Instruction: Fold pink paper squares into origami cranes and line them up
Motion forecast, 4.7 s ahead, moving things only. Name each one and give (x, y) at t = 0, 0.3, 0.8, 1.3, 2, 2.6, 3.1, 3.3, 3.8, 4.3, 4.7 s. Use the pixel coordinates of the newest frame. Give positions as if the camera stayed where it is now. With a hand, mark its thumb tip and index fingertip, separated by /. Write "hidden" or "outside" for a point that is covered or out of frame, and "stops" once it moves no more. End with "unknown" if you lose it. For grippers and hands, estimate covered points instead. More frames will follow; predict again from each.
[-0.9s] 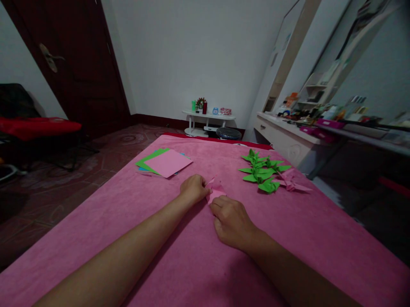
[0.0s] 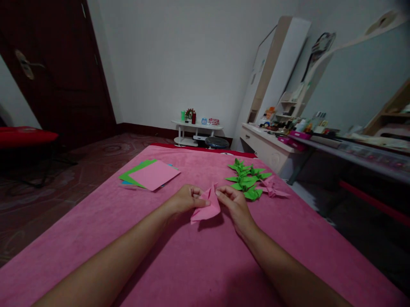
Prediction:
partly folded pink origami paper: (209, 207) (214, 205) (217, 206) (220, 205) (224, 206) (223, 208) stops
left hand: (212, 204)/(208, 204) (215, 204)/(207, 200) (217, 205)/(212, 192) (223, 206)/(212, 193) (227, 206)/(219, 190) (224, 207)/(224, 188) (222, 207)/(221, 189) (223, 208)/(222, 189) (222, 207)/(224, 192) (223, 208)/(223, 189) (223, 207)/(222, 201)
right hand: (216, 193)/(216, 195) (223, 189)/(222, 185) (223, 194)/(223, 189) (225, 192)/(223, 192) (226, 190)/(226, 193) (228, 190)/(229, 195) unknown

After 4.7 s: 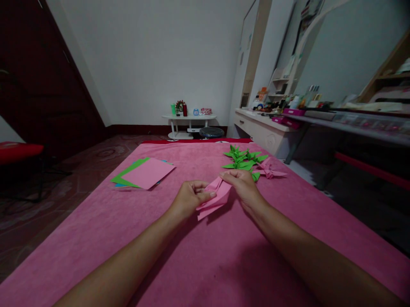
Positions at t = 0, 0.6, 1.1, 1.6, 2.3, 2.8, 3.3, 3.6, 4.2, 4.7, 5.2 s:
partly folded pink origami paper: (217, 195) (217, 195) (215, 192) (216, 197) (213, 201) (212, 202) (213, 202) (216, 203) (204, 180) (204, 182) (202, 191)
left hand: (219, 195)/(218, 189) (215, 186)/(217, 191) (213, 184)/(217, 186) (210, 182)/(213, 191) (210, 183)/(212, 188) (208, 184)/(209, 187) (214, 186)/(214, 191) (215, 193)/(214, 198) (199, 175)/(197, 174) (205, 182)/(205, 179) (205, 183)/(202, 180)
right hand: (221, 174)/(224, 183) (220, 173)/(224, 182) (219, 178)/(222, 182) (218, 183)/(220, 185) (214, 186)/(215, 189) (212, 183)/(217, 191) (215, 179)/(223, 190) (216, 179)/(225, 190) (206, 186)/(212, 175) (216, 177)/(214, 175) (208, 186)/(212, 182)

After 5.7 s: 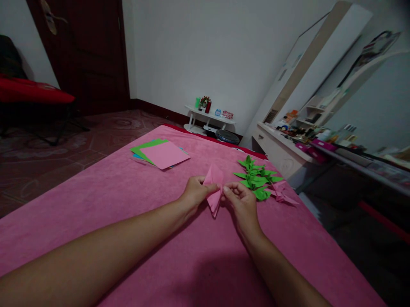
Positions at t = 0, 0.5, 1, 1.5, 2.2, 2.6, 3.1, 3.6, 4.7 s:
left hand: (221, 187)/(219, 186) (224, 189)/(220, 188) (221, 194)/(218, 191) (222, 191)/(219, 189) (222, 192)/(220, 189) (223, 191)/(219, 189) (220, 195)/(222, 191) (221, 196)/(221, 189) (219, 190)/(217, 191)

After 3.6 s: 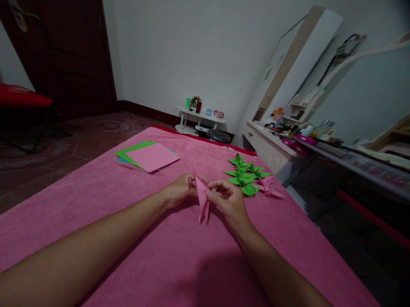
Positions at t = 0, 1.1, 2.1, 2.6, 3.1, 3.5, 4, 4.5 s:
partly folded pink origami paper: (202, 195) (204, 192) (202, 198) (204, 201) (202, 204) (210, 185) (210, 180) (211, 190)
left hand: (207, 195)/(208, 188) (206, 189)/(204, 190) (207, 181)/(202, 188) (216, 187)/(211, 189) (211, 183)/(207, 189) (209, 172)/(210, 180) (211, 177)/(205, 183) (212, 178)/(206, 185)
right hand: (207, 193)/(209, 189) (212, 191)/(214, 190) (212, 193)/(215, 197) (214, 193)/(215, 199) (212, 195)/(214, 201) (219, 186)/(220, 192) (217, 186)/(218, 192) (219, 184)/(218, 184)

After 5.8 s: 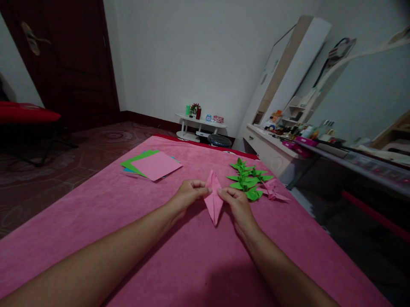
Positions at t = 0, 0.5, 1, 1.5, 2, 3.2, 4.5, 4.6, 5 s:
partly folded pink origami paper: (213, 196) (210, 200) (208, 202) (210, 204) (212, 205) (214, 208) (209, 215) (208, 215) (216, 209)
left hand: (214, 190)/(210, 192) (208, 183)/(214, 190) (211, 185)/(214, 190) (215, 188)/(218, 190) (216, 188)/(222, 192) (218, 190)/(224, 192) (221, 192)/(223, 194) stops
right hand: (220, 190)/(220, 199) (219, 190)/(216, 201) (217, 193)/(216, 206) (222, 191)/(219, 192) (223, 190)/(225, 188) (224, 189)/(223, 190) (219, 192)/(221, 189) (219, 192)/(220, 191) (227, 187)/(227, 192)

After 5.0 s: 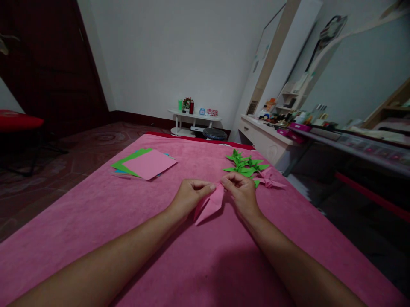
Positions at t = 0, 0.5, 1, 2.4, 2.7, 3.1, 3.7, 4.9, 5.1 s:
partly folded pink origami paper: (213, 202) (215, 196) (212, 191) (203, 178) (201, 189) (203, 175) (206, 187) (207, 200) (206, 198)
left hand: (216, 187)/(219, 188) (213, 181)/(215, 191) (211, 180)/(207, 188) (194, 176)/(194, 174) (192, 190)/(192, 188) (193, 174)/(191, 169) (208, 188)/(202, 195) (212, 199)/(206, 203) (210, 193)/(205, 199)
right hand: (223, 179)/(223, 184) (227, 176)/(227, 181) (228, 175)/(227, 178) (219, 183)/(222, 186) (216, 190)/(220, 192) (216, 186)/(220, 188) (213, 186)/(215, 190) (211, 191)/(215, 195) (209, 190)/(213, 192)

